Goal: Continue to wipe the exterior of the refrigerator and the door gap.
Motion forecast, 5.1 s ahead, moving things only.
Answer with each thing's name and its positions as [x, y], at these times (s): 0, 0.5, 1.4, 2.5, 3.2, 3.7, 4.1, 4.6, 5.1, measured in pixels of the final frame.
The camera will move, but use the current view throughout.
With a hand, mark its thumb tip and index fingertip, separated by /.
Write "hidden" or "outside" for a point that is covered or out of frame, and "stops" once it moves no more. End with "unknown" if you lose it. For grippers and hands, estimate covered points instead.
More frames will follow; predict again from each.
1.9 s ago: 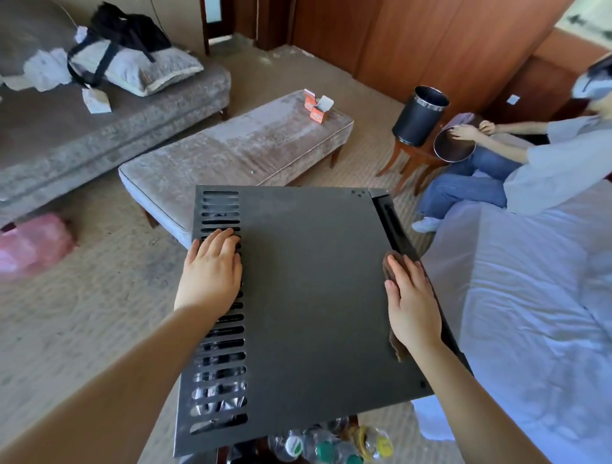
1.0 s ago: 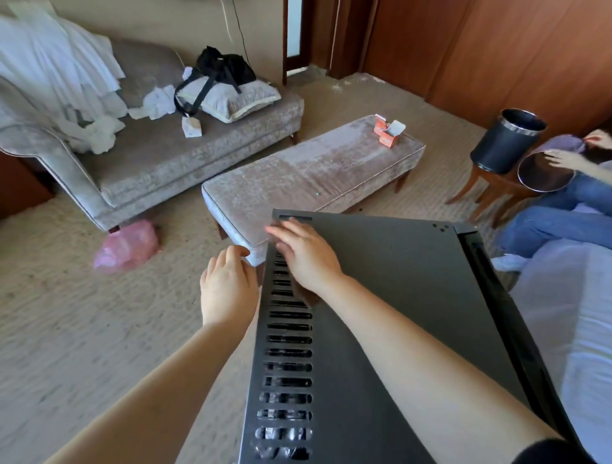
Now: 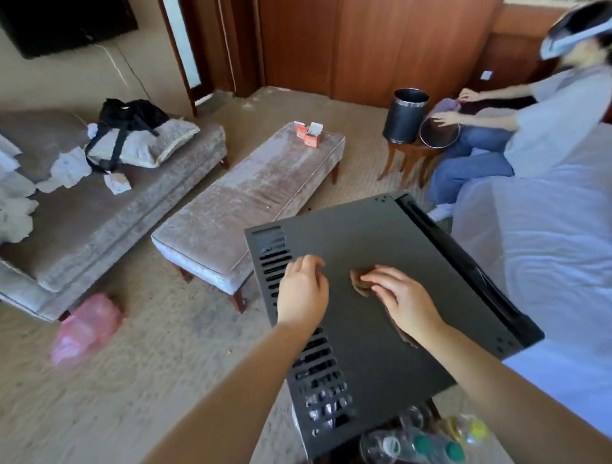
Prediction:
brown cleaning cloth: [368, 287] [504, 325] [467, 281] [426, 218] [419, 213] [483, 275] [502, 279] [534, 337] [509, 331]
left hand: [315, 275]/[319, 266] [463, 319]/[447, 304] [445, 305]/[421, 291] [488, 280]/[479, 285] [515, 302]/[507, 313] [517, 303]/[507, 310] [530, 303]/[507, 309] [536, 322]/[512, 324] [495, 301]/[469, 305]
right hand: [376, 289]/[364, 279] [517, 335]/[503, 323] [462, 262]/[446, 257] [421, 208]/[415, 208] [423, 200]/[411, 206] [487, 268]/[477, 277] [502, 268]/[504, 271] [528, 331]/[540, 344] [502, 321]/[513, 337]

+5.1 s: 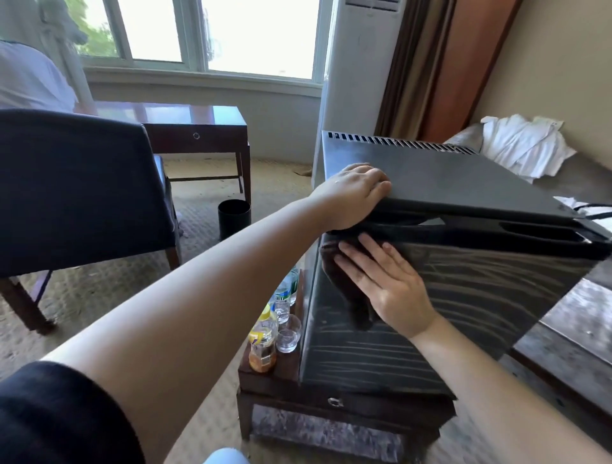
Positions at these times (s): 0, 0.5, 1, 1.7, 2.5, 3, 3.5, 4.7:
brown cleaning cloth: [348, 282] [387, 291] [347, 293] [416, 290] [478, 281] [588, 298] [525, 336] [500, 331]
left hand: [386, 180]/[386, 178] [377, 178]/[373, 184] [377, 177]/[375, 185] [441, 195]/[425, 188] [444, 198]/[422, 191] [444, 199]/[422, 196] stops
right hand: [362, 266]/[341, 248] [421, 275]/[397, 250] [367, 275]/[378, 243] [437, 277]/[430, 252] [504, 278]/[484, 265] outside/[605, 271] [545, 335]/[531, 318] [523, 326]/[504, 306]

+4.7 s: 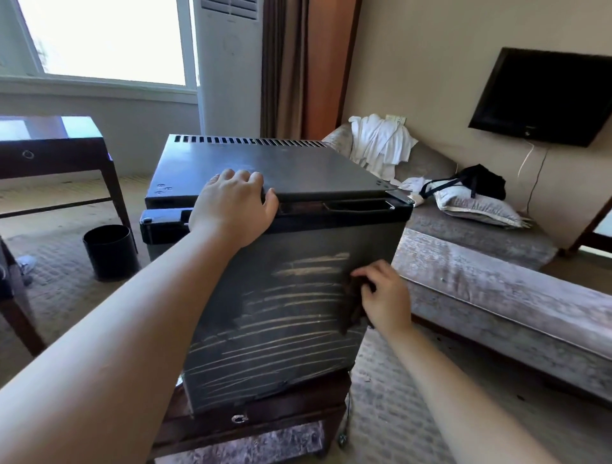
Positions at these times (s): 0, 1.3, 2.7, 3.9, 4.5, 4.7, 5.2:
brown cleaning cloth: [353, 298] [327, 279] [295, 311] [388, 238] [363, 236] [323, 264] [333, 343]
dark gray mini fridge door: [282, 306] [282, 306] [282, 306] [282, 306] [282, 306] [282, 309] [285, 331]
left hand: [269, 188]/[253, 190] [270, 188]/[254, 189] [268, 187]/[254, 189] [268, 187]/[253, 192] [244, 195]/[243, 198] [187, 215]/[189, 214] [185, 232]/[193, 229]
right hand: [369, 289]/[353, 276] [348, 263]/[341, 254] [305, 307]/[301, 299] [401, 227]/[392, 217] [381, 224]/[374, 213] [336, 254]/[330, 242] [348, 318]/[335, 311]

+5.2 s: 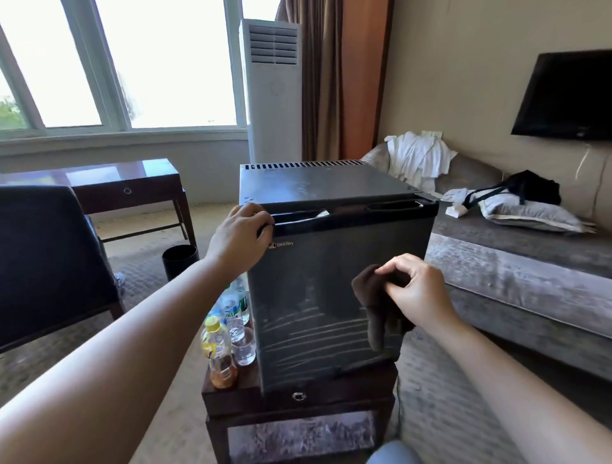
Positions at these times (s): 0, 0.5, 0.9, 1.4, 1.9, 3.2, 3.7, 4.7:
brown cleaning cloth: [376, 301] [391, 396] outside [360, 463] outside outside outside outside
dark gray mini fridge door: [339, 297] [375, 375] [397, 391] [398, 382] [402, 395] [402, 368] [378, 357] [371, 342]
left hand: [269, 224]/[273, 223] [369, 290]/[361, 286] [424, 306]/[402, 308] [432, 301]/[409, 303] [421, 340]/[432, 326] [382, 448]/[378, 454] [352, 437]/[351, 438] [323, 431]/[330, 420]
right hand: [387, 285]/[376, 276] [409, 359]/[396, 345] [387, 450]/[380, 436] [385, 429]/[377, 414] [398, 455]/[386, 443] outside outside [363, 451]/[354, 442]

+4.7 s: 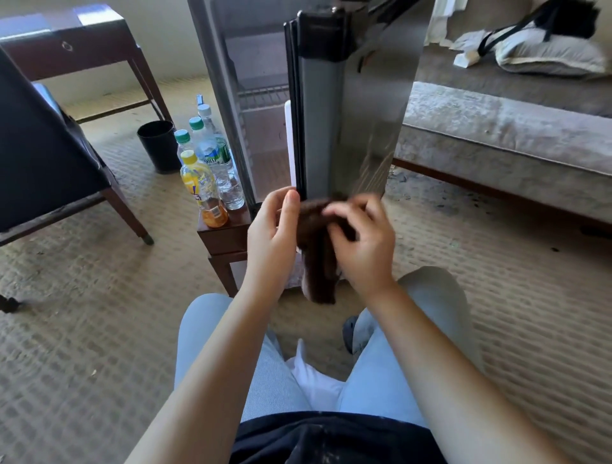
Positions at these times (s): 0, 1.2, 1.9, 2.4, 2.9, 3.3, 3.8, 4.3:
brown cleaning cloth: [318, 244] [338, 99] [287, 131] [306, 105] [290, 130] [277, 133] [250, 140] [262, 130]
dark gray mini fridge door: [349, 134] [332, 125] [327, 123] [328, 122] [326, 110] [307, 135] stops
left hand: [294, 191]/[304, 192] [268, 107]/[243, 106] [248, 95]/[226, 97] [240, 84]/[222, 84] [225, 128]/[225, 136] [232, 141]/[232, 149] [227, 146]/[233, 160] [238, 224]/[242, 224]
right hand: [336, 219]/[328, 211] [326, 109]/[350, 77] [308, 150]/[288, 127] [328, 119]/[310, 91] [311, 140]/[292, 117] [296, 141]/[280, 119] [261, 145]/[249, 135] [274, 126]/[266, 110]

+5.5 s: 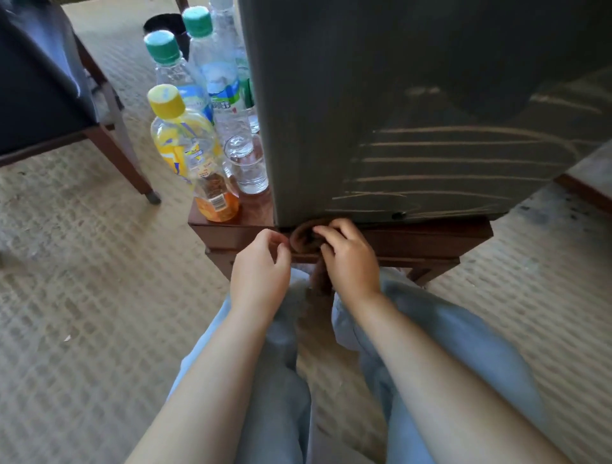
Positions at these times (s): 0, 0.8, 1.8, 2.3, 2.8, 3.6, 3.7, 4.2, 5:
brown cleaning cloth: [310, 247] [445, 230] [412, 231] [490, 228] [481, 235] [338, 246] [356, 243] [294, 249] [353, 177]
left hand: [281, 241]/[286, 242] [361, 236]/[366, 231] [384, 225]/[390, 214] [362, 226]/[368, 220] [361, 234]/[366, 226] [271, 234]/[276, 234] [270, 235]/[275, 235] [263, 234]/[269, 233] [297, 229]/[302, 225]
right hand: [327, 248]/[317, 229] [465, 229]/[466, 215] [429, 231]/[435, 216] [506, 234]/[487, 225] [507, 231]/[508, 214] [359, 242]/[357, 226] [374, 242]/[376, 227] [310, 243]/[305, 233] [381, 176]/[372, 168]

